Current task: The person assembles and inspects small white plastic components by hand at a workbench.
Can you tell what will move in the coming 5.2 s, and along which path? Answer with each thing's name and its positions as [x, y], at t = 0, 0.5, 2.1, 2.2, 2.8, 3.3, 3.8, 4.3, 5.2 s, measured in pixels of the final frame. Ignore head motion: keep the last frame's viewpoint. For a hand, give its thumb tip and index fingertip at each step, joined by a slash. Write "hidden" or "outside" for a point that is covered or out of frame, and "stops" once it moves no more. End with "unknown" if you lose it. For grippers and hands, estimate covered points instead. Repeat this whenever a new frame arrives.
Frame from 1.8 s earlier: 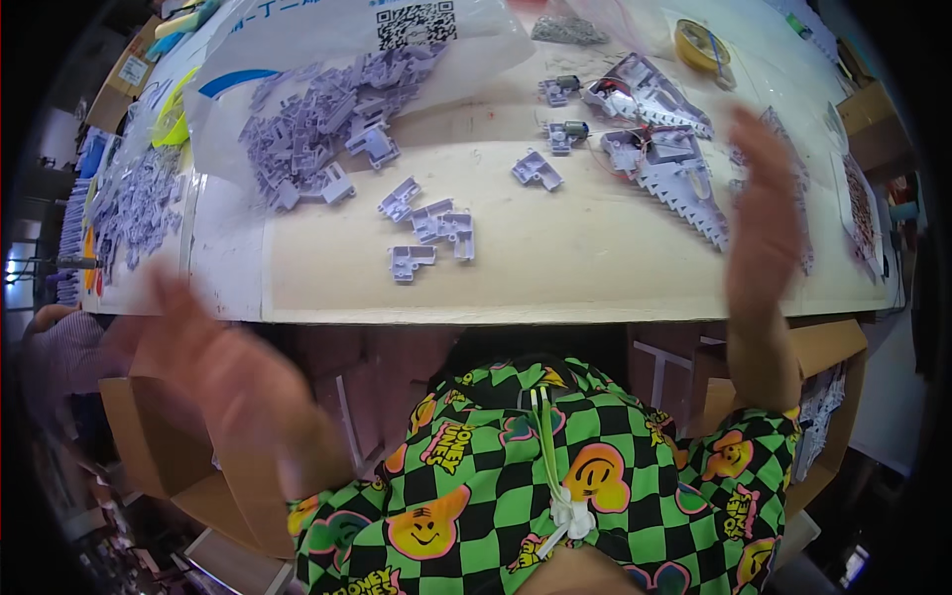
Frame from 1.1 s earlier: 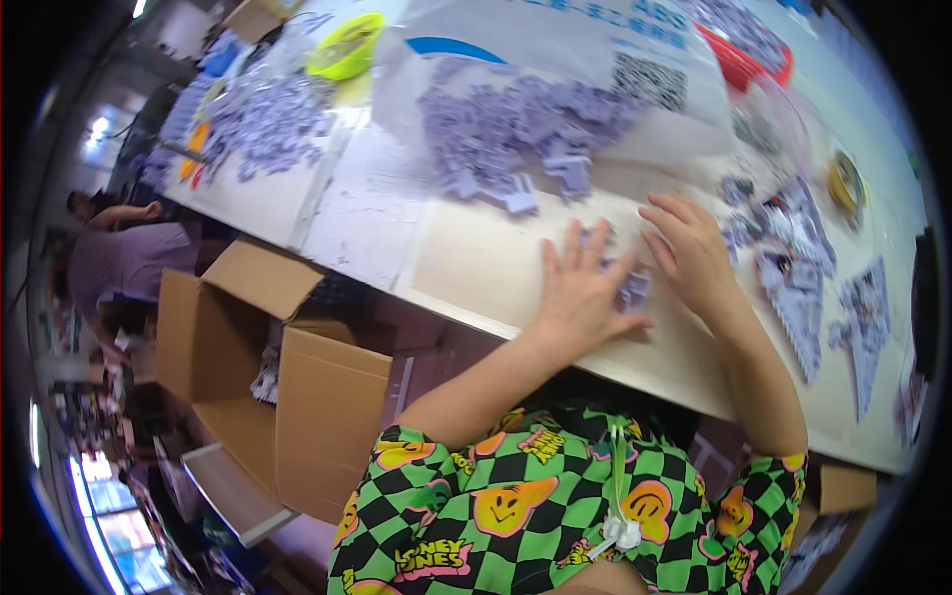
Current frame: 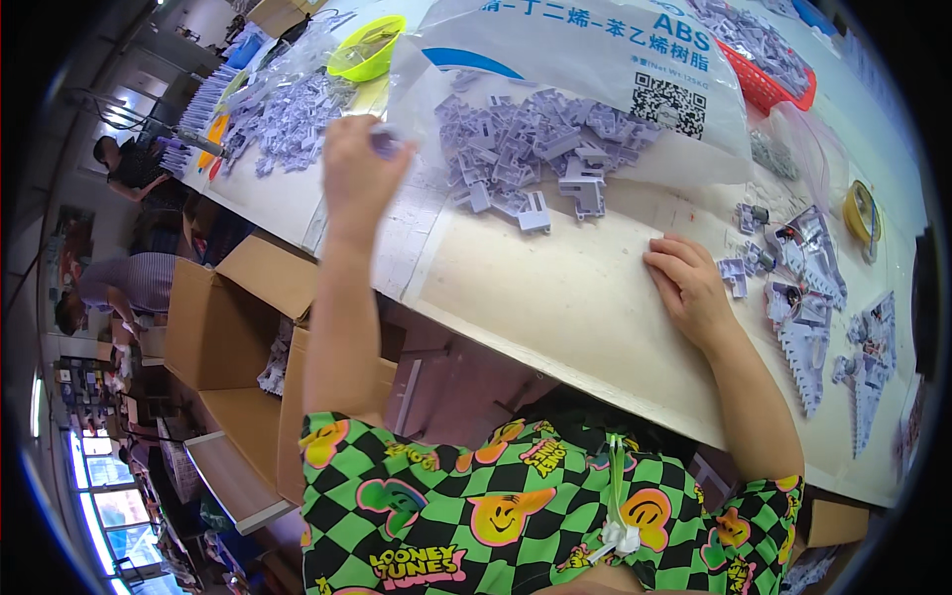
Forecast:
left hand: [417, 154]/[392, 131] [301, 108]/[270, 88] outside outside outside [685, 280]/[709, 289] [629, 212]/[641, 207] [621, 209]/[636, 199] [637, 188]/[656, 174]
right hand: [658, 273]/[653, 258] [650, 270]/[644, 253] [642, 280]/[623, 270] [641, 281]/[620, 271] [621, 280]/[604, 275] [616, 282]/[609, 268] [623, 300]/[610, 287] [621, 297]/[611, 287] [649, 294]/[633, 281]

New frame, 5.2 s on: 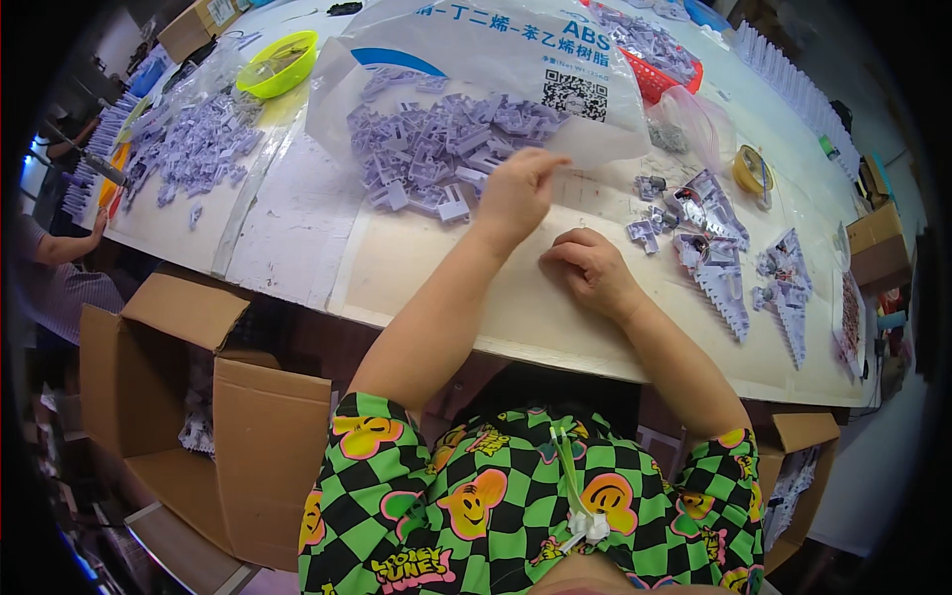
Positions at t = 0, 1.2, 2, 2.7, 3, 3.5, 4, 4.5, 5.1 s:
white slotted plastic housing: hidden [528, 247] [525, 262] [524, 266] [520, 270] [522, 279] [522, 279] [522, 279] hidden
white slotted plastic housing: [452, 205] [452, 205] [452, 205] [452, 205] [452, 205] [464, 206] [546, 228] [550, 234] [553, 238]
left hand: [546, 174]/[563, 159] [503, 273]/[513, 245] [518, 283]/[524, 267] [503, 291]/[498, 268] [436, 243]/[431, 210] [436, 233]/[440, 215] [497, 235]/[505, 228] [505, 247]/[513, 248] [513, 263]/[516, 265]
right hand: [568, 270]/[551, 259] [556, 254]/[535, 234] [559, 257]/[538, 243] [559, 256]/[540, 251] [550, 302]/[543, 281] [558, 275]/[551, 261] [557, 262]/[548, 239] [566, 241]/[547, 246] [571, 231]/[556, 236]

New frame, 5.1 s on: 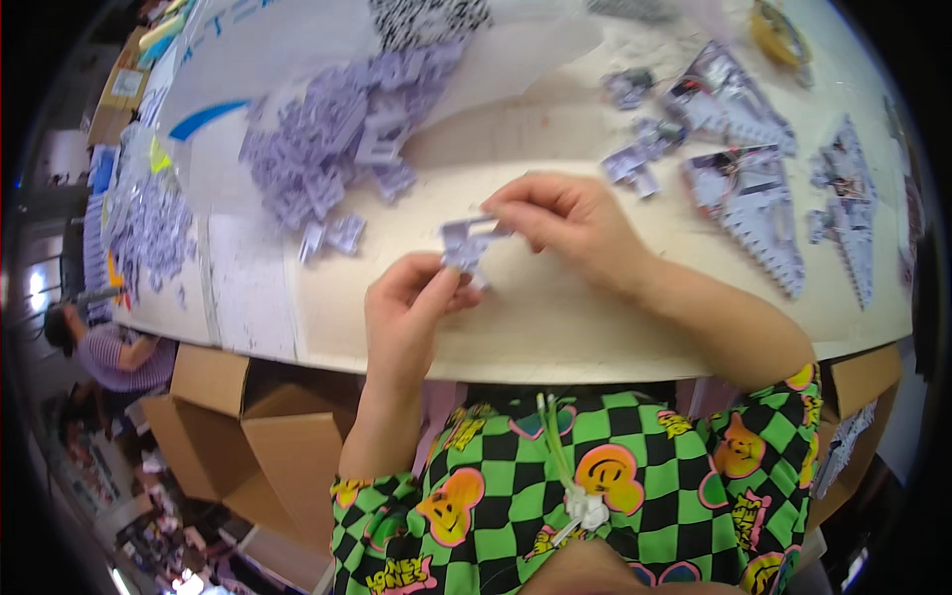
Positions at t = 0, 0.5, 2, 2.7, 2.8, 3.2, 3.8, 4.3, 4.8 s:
white slotted plastic housing: [469, 242] [476, 248] [469, 279] [462, 269] [459, 277] [454, 290] [444, 292] [445, 291] [457, 273]
left hand: [443, 273]/[452, 268] [453, 279]/[472, 236] [459, 304]/[468, 275] [426, 293]/[453, 257] [424, 294]/[448, 260] [437, 296]/[453, 269] [432, 296]/[449, 282] [442, 300]/[453, 276] [412, 289]/[451, 265]
right hand: [500, 213]/[488, 219] [507, 210]/[491, 214] [485, 243]/[473, 238] [480, 252]/[469, 237] [478, 255]/[470, 237] [473, 287]/[472, 269] [469, 301]/[469, 281] [468, 292]/[469, 277] [475, 261]/[470, 246]

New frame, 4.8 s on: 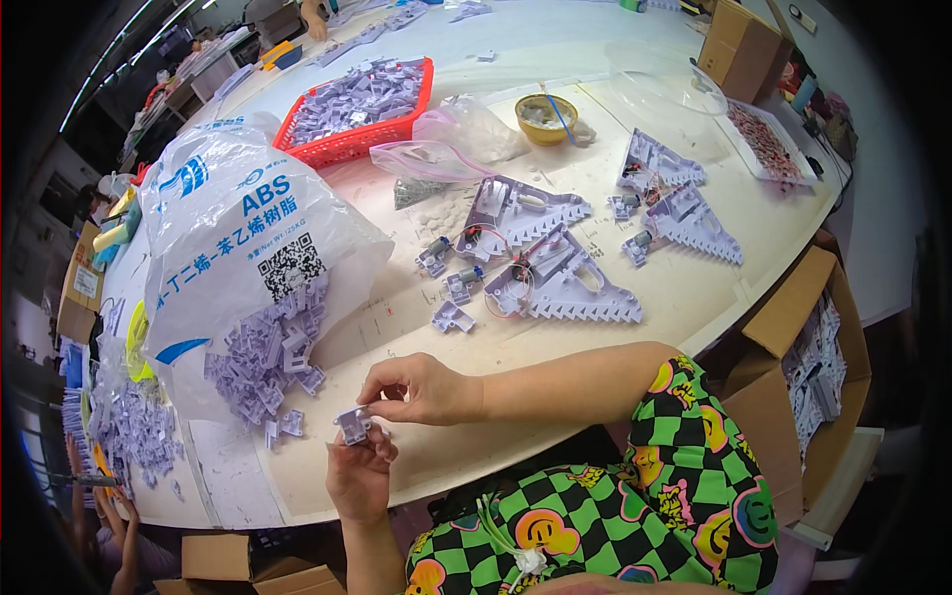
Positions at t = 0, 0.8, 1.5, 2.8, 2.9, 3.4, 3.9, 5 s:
white slotted plastic housing: hidden hidden hidden [356, 420] [356, 420] [356, 420] [357, 442] [191, 452]
white slotted plastic housing: [354, 424] [359, 428] [364, 428] [377, 434] [375, 434] [324, 442] [330, 435] [184, 451]
left hand: [338, 442]/[360, 421] [335, 433]/[362, 418] [354, 437]/[355, 407] [365, 445]/[372, 412] [366, 446]/[370, 415] [314, 446]/[305, 420] [319, 443]/[322, 420] [199, 452]/[179, 441]
right hand: [373, 414]/[367, 406] [376, 418]/[372, 409] [382, 417]/[374, 408] [381, 407]/[371, 412] [382, 408]/[369, 412] [388, 413]/[373, 406] [406, 437]/[398, 441] [407, 432]/[390, 440]

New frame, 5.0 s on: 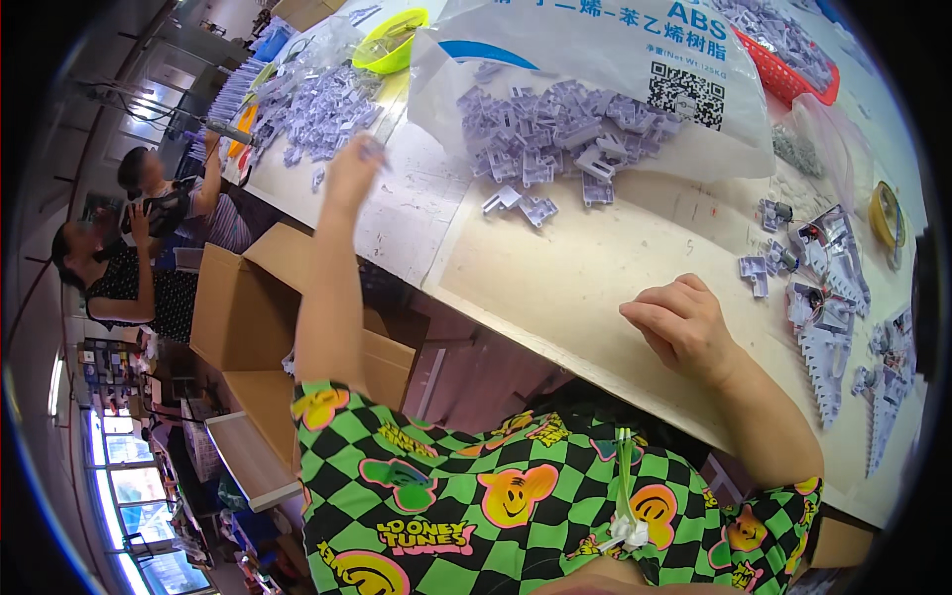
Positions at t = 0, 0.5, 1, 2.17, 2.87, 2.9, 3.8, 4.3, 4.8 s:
white slotted plastic housing: [501, 199] [501, 199] [569, 258] [619, 309] [617, 339] stops
white slotted plastic housing: [537, 211] [537, 211] [537, 211] [537, 211] [537, 211] [537, 211] [646, 282] [653, 300] [660, 298]
white slotted plastic housing: [598, 190] [598, 190] [598, 190] [598, 190] [598, 190] [598, 190] [598, 190] [598, 190] [609, 221]
left hand: [384, 158]/[368, 136] [473, 178]/[461, 157] [550, 274]/[554, 245] [594, 318]/[598, 286] [587, 303]/[592, 265] [583, 292]/[586, 251] [623, 331]/[622, 296] [581, 244]/[573, 217] [575, 232]/[581, 225]
right hand: [643, 319]/[631, 311] [645, 317]/[632, 306] [641, 314]/[632, 301] [655, 314]/[647, 307] [677, 294]/[658, 277] [676, 293]/[661, 272] [668, 259]/[651, 254] [655, 275]/[650, 268] [656, 269]/[655, 252]

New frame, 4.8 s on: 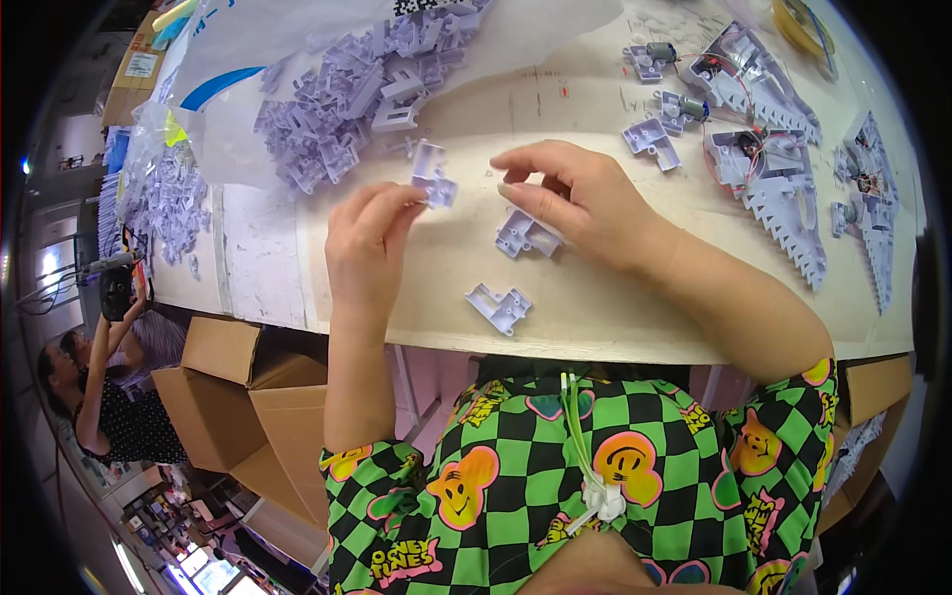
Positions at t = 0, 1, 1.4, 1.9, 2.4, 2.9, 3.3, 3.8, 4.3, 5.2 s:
white slotted plastic housing: [431, 174] [476, 221] [475, 226] [472, 230] [470, 261] stops
white slotted plastic housing: [396, 116] [396, 116] [396, 116] [396, 116] [396, 116] [357, 92] [442, 168] [474, 191] [467, 207] [479, 206]
left hand: [407, 204]/[407, 194] [447, 246]/[434, 208] [449, 252]/[427, 203] [441, 251]/[435, 221] [404, 209]/[399, 180] [351, 111]/[343, 103] [424, 188]/[428, 170] [445, 206]/[452, 184] [431, 206]/[437, 186] [396, 151]/[389, 144]
right hand: [512, 201]/[506, 178] [509, 190]/[499, 196] [508, 191]/[497, 197] [507, 199]/[497, 204] [515, 228]/[506, 209] [514, 214]/[505, 201] [506, 186]/[490, 163] [502, 193]/[489, 204] [497, 218]/[483, 230] [517, 192]/[504, 182]

